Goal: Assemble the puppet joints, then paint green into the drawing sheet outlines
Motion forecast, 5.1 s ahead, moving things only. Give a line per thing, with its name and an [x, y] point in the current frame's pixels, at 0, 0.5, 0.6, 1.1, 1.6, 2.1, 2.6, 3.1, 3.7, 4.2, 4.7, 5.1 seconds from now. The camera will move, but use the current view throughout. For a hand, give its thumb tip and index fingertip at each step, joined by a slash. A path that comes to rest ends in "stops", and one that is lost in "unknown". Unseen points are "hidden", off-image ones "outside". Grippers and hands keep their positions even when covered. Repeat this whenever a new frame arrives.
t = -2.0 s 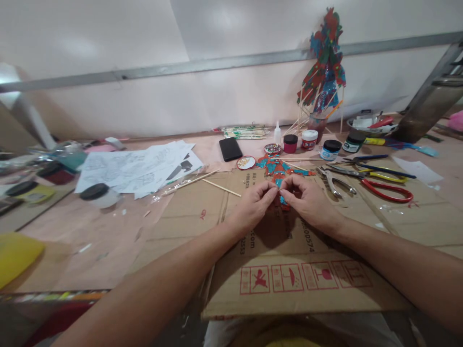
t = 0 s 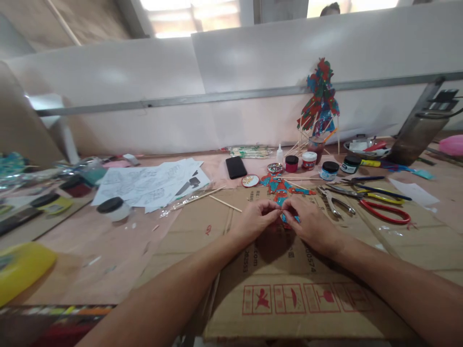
left hand: [285, 212]/[283, 217] [289, 209]/[282, 218] [288, 207]/[282, 216] [284, 203]/[281, 212] [278, 208]/[281, 213] [277, 207]/[279, 211] [279, 208]/[281, 212] [281, 210]/[282, 213] [284, 208]/[282, 214] [282, 211]/[281, 215] stops
right hand: [286, 212]/[284, 216] [286, 212]/[283, 214] [285, 210]/[283, 213] [281, 208]/[283, 210] [280, 207]/[281, 210] [279, 207]/[280, 209] [284, 210]/[284, 212] [283, 212]/[285, 215] [285, 212]/[286, 216] [284, 212]/[286, 217] [285, 214]/[286, 215] [297, 201]/[300, 204]

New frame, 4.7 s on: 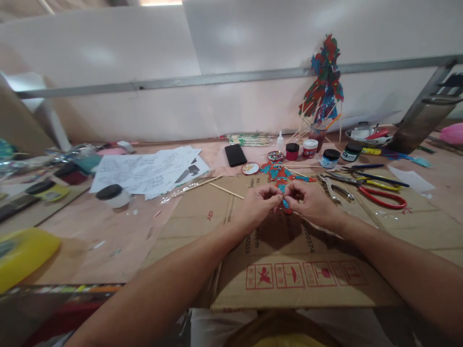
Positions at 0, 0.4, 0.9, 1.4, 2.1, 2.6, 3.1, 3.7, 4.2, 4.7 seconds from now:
left hand: [286, 197]/[283, 201] [286, 199]/[283, 201] [282, 216]/[289, 213] [288, 202]/[291, 202] [287, 201]/[286, 202] [289, 194]/[287, 196] [283, 214]/[290, 213] [291, 211]/[291, 211] [292, 214]/[290, 213] [294, 218]/[293, 211]
right hand: [286, 200]/[287, 201] [298, 188]/[301, 190] [299, 203]/[300, 207] [295, 203]/[294, 207] [289, 199]/[289, 201] [288, 195]/[292, 198] [299, 208]/[303, 212] [303, 201]/[303, 205] [300, 196]/[302, 199] [298, 191]/[301, 193]

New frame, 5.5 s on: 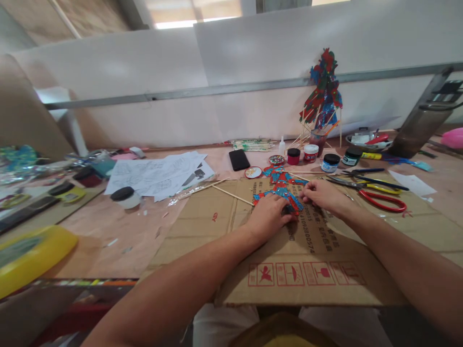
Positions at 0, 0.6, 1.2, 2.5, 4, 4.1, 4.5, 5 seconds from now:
red and blue puppet piece: [285, 196] [286, 197] [287, 191] [288, 189] [287, 187] [284, 191] [277, 192] [277, 190]
left hand: [292, 219]/[288, 213] [293, 218]/[290, 209] [286, 197]/[289, 196] [287, 194]/[291, 194] [290, 191]/[291, 192] [285, 192]/[290, 191] [245, 198]/[250, 196] [227, 186]/[229, 187]
right hand: [301, 196]/[302, 199] [302, 194]/[300, 196] [293, 192]/[295, 195] [294, 190]/[296, 194] [291, 191]/[292, 192] [291, 191]/[292, 193] [294, 190]/[295, 191] [294, 190]/[296, 191]

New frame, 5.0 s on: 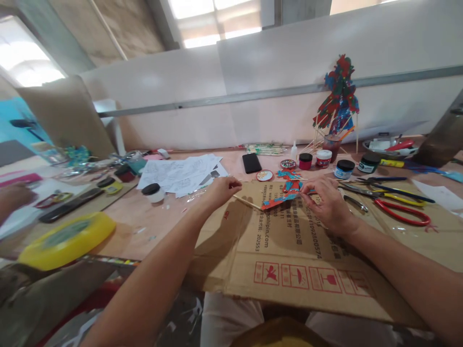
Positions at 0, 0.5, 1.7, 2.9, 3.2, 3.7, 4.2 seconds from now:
red and blue puppet piece: [286, 194] [287, 194] [294, 189] stops
thin wooden stick: [205, 189] [227, 185] [268, 198] [264, 192] [264, 193] [265, 194] [265, 215]
left hand: [239, 187]/[240, 188] [231, 186]/[233, 186] [286, 194]/[289, 199] [281, 192]/[287, 196] [282, 192]/[288, 196] [282, 193]/[288, 197] [289, 201]/[286, 207]

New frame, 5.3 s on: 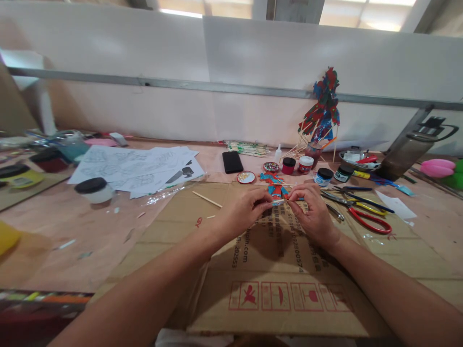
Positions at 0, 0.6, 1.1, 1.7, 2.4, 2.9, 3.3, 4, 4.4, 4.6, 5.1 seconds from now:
red and blue puppet piece: [278, 197] [278, 196] [277, 196] [278, 196] [282, 197] [282, 197] [283, 198] [285, 195] [289, 196] [292, 199] [293, 200]
left hand: [271, 204]/[273, 208] [271, 205]/[274, 209] [269, 207]/[273, 210] [283, 205]/[287, 204] [281, 202]/[288, 203] stops
right hand: [289, 202]/[291, 205] [289, 203]/[289, 205] [287, 204]/[290, 206] [288, 204]/[290, 206] [291, 201]/[292, 201] [291, 204]/[290, 203] [291, 202]/[291, 204] [287, 203]/[288, 203] [287, 200]/[288, 194] [287, 201]/[285, 199] [286, 202]/[286, 199]

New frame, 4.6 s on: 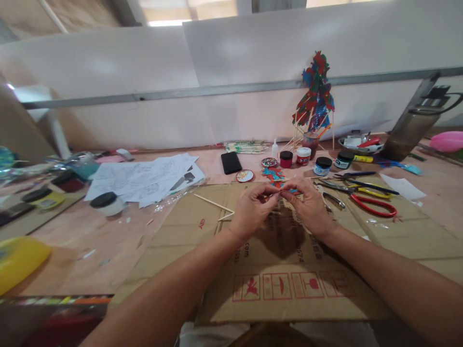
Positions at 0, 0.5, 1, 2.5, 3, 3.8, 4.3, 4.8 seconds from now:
red and blue puppet piece: [287, 192] [288, 192] [280, 192] [280, 195] [275, 199] [270, 201] [272, 202] [273, 198]
thin wooden stick: [214, 203] [214, 203] [214, 203] [214, 203] [207, 206] [200, 209] [192, 215] [191, 216]
left hand: [278, 196]/[282, 196] [277, 195]/[282, 196] [278, 195]/[283, 197] [279, 192]/[281, 194] [277, 194]/[279, 198] [275, 196]/[276, 201] stops
right hand: [281, 194]/[280, 192] [280, 195]/[280, 192] [281, 197]/[276, 197] [279, 194]/[278, 194] [277, 194]/[278, 198] [274, 195]/[277, 196] [275, 201]/[274, 200] [273, 198]/[274, 200]

